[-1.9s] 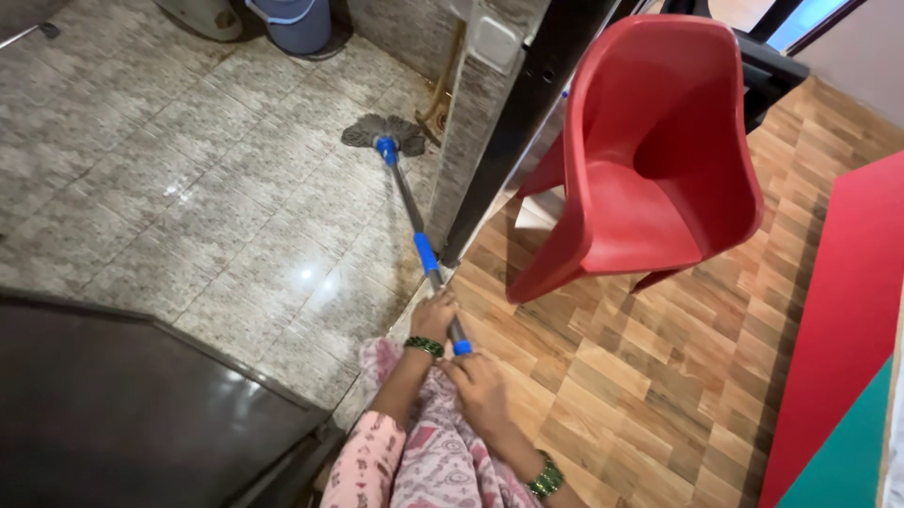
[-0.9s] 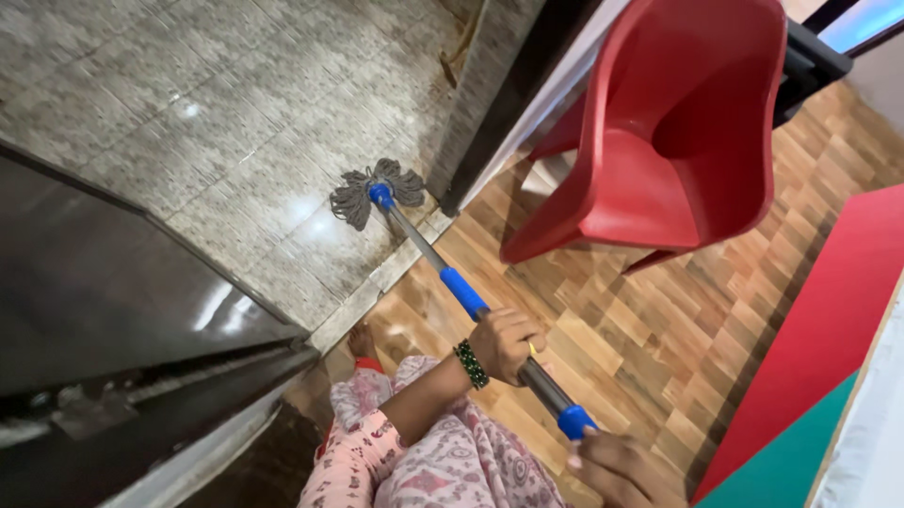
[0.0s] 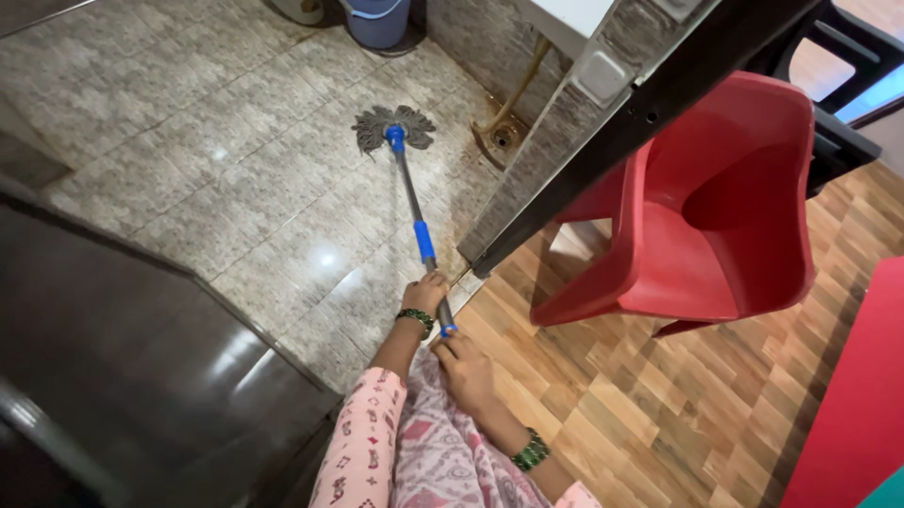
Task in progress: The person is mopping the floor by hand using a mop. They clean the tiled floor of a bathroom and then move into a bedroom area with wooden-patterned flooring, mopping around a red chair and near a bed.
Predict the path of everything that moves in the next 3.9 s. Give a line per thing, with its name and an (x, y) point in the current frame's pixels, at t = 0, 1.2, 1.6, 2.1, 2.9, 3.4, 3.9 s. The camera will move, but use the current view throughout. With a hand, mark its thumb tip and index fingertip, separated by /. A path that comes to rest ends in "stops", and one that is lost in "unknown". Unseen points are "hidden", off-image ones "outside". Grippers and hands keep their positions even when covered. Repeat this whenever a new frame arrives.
string mop with blue and steel handle: (424, 240) (511, 403) (403, 281) (413, 297) (578, 456) (465, 394) (332, 317)
left hand: (439, 293)/(446, 289) (618, 459)/(602, 437) (461, 317)/(453, 309) (452, 332)/(457, 322) (728, 507)/(707, 482) (574, 420)/(554, 400) (388, 345)/(387, 328)
right hand: (442, 359)/(434, 347) outside (486, 368)/(487, 365) (487, 414)/(485, 391) outside (648, 485)/(640, 474) (441, 401)/(425, 388)

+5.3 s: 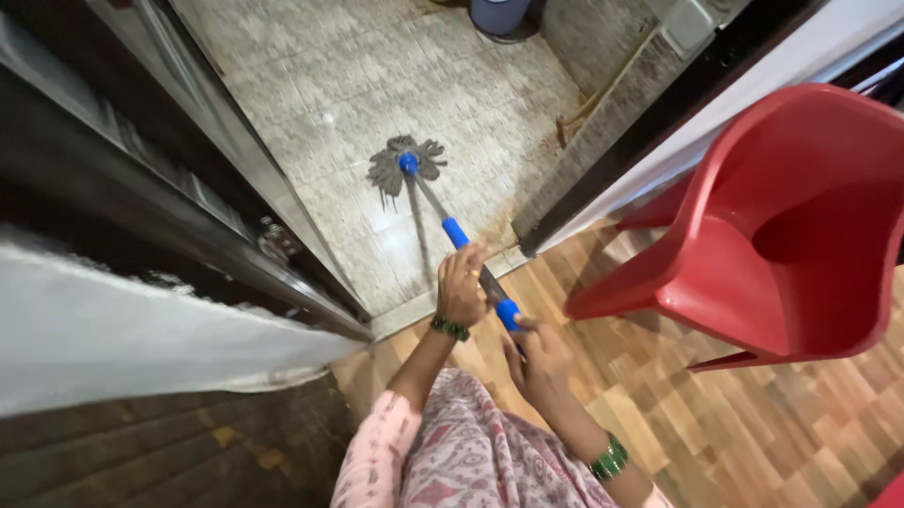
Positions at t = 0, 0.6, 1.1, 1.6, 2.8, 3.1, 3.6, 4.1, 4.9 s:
string mop with blue and steel handle: (456, 234) (412, 217) (403, 208) (448, 136) (396, 297) (424, 247) (482, 141) (501, 162) (417, 321)
left hand: (495, 290)/(482, 250) (466, 330)/(445, 324) (434, 311)/(411, 306) (502, 196)/(491, 188) (339, 447)/(325, 442) (390, 354)/(379, 353) (478, 193)/(468, 185) (498, 233)/(494, 213) (364, 467)/(353, 437)
right hand: (504, 335)/(516, 332) (446, 300)/(434, 293) (391, 265)/(402, 256) (448, 183)/(455, 176) (378, 346)/(378, 350) (405, 300)/(410, 301) (466, 184)/(483, 170) (489, 202)/(508, 188) (390, 357)/(390, 364)

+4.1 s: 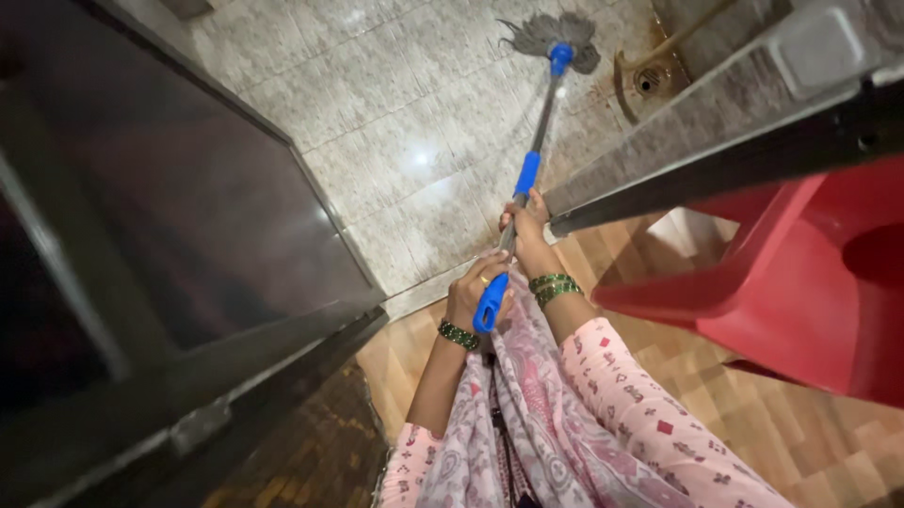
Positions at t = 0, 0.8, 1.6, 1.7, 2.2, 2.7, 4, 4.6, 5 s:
string mop with blue and steel handle: (527, 175) (401, 423) (427, 235) (438, 201) (453, 221) (411, 457) (394, 232) (422, 437) (441, 471)
left hand: (511, 291)/(507, 267) outside (454, 365)/(445, 369) (468, 317)/(459, 315) (509, 354)/(487, 336) outside (493, 335)/(481, 323) outside outside
right hand: (508, 207)/(533, 188) (378, 416)/(378, 423) (423, 265)/(421, 267) (433, 235)/(432, 236) (454, 255)/(459, 242) (405, 422)/(407, 426) (406, 257)/(404, 248) (422, 436)/(424, 437) (441, 479)/(443, 486)

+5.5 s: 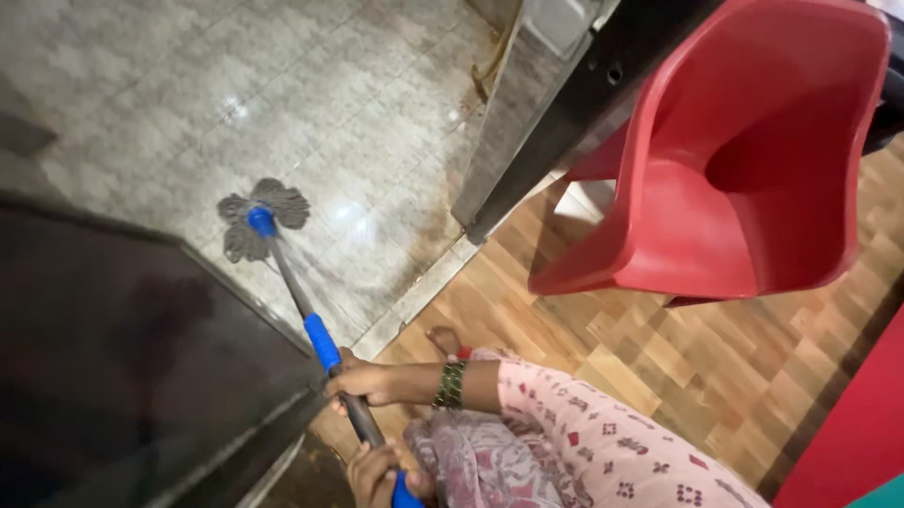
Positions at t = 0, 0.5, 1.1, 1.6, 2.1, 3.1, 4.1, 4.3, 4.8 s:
string mop with blue and steel handle: (322, 343) (307, 310) outside (347, 440) (323, 229) (342, 437) (393, 173) (406, 201) (395, 350)
left hand: (406, 471)/(387, 466) (396, 405)/(386, 405) outside outside (373, 328)/(359, 320) outside (408, 272)/(395, 252) (415, 306)/(404, 287) outside/(354, 495)
right hand: (328, 392)/(331, 365) (317, 345)/(326, 313) outside outside/(335, 475) (336, 275)/(321, 256) (326, 490)/(329, 439) (386, 226)/(387, 204) (396, 249)/(400, 226) (370, 368)/(370, 366)

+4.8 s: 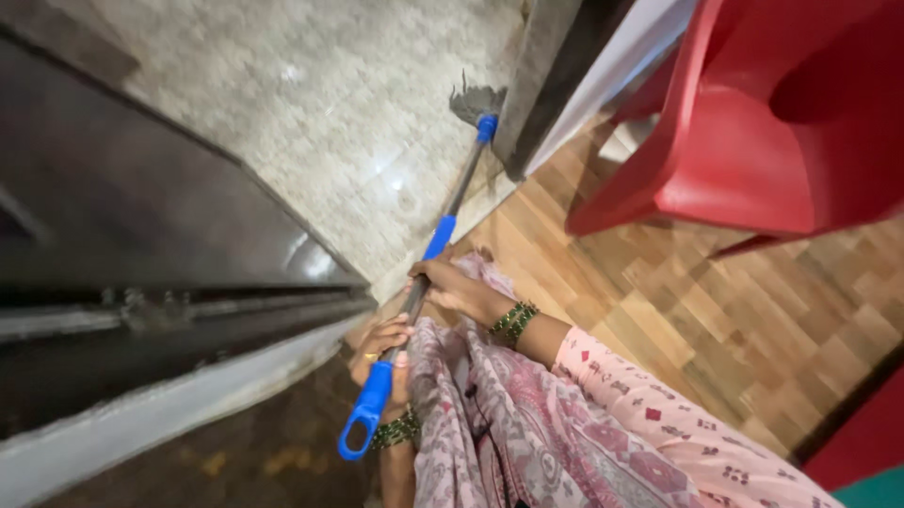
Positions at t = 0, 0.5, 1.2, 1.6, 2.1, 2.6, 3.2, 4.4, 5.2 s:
string mop with blue and steel handle: (441, 237) (425, 345) (538, 268) (585, 274) (642, 281) (443, 181) (394, 182) (540, 317) (334, 171)
left hand: (405, 351)/(403, 337) outside (589, 315)/(578, 310) (608, 324)/(595, 304) (693, 308)/(670, 314) (489, 218)/(479, 223) (433, 245)/(435, 234) (637, 370)/(604, 362) (375, 224)/(375, 209)
right hand: (413, 271)/(414, 270) (409, 384)/(428, 348) (600, 358)/(587, 310) (643, 385)/(648, 361) (740, 400)/(740, 392) (501, 269)/(501, 267) (453, 290)/(455, 268) (770, 503)/(752, 495) (392, 284)/(402, 279)

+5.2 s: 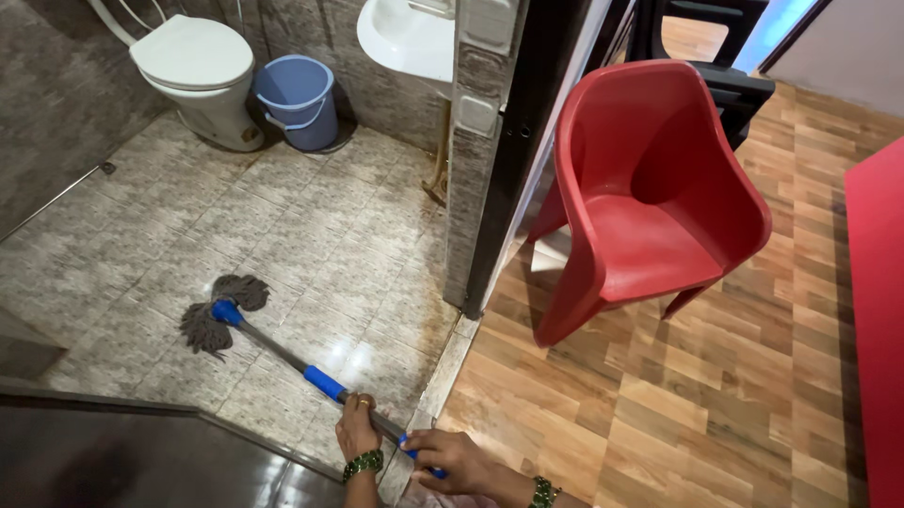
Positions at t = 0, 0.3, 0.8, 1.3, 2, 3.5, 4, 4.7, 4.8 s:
string mop with blue and steel handle: (326, 384) (382, 410) (573, 494) (452, 448) (315, 403) (351, 313) (398, 353) (529, 437) (506, 418)
left hand: (377, 416)/(372, 402) (430, 431)/(431, 424) (668, 473)/(642, 491) (548, 445)/(523, 452) (393, 407)/(366, 408) (389, 336)/(378, 326) (442, 379)/(433, 374) (589, 449)/(572, 453) (561, 433)/(547, 434)
right hand: (419, 476)/(426, 466) (501, 505)/(487, 490) outside outside/(602, 478) (417, 462)/(425, 471) (409, 399)/(408, 391) (435, 430)/(440, 400) outside outside

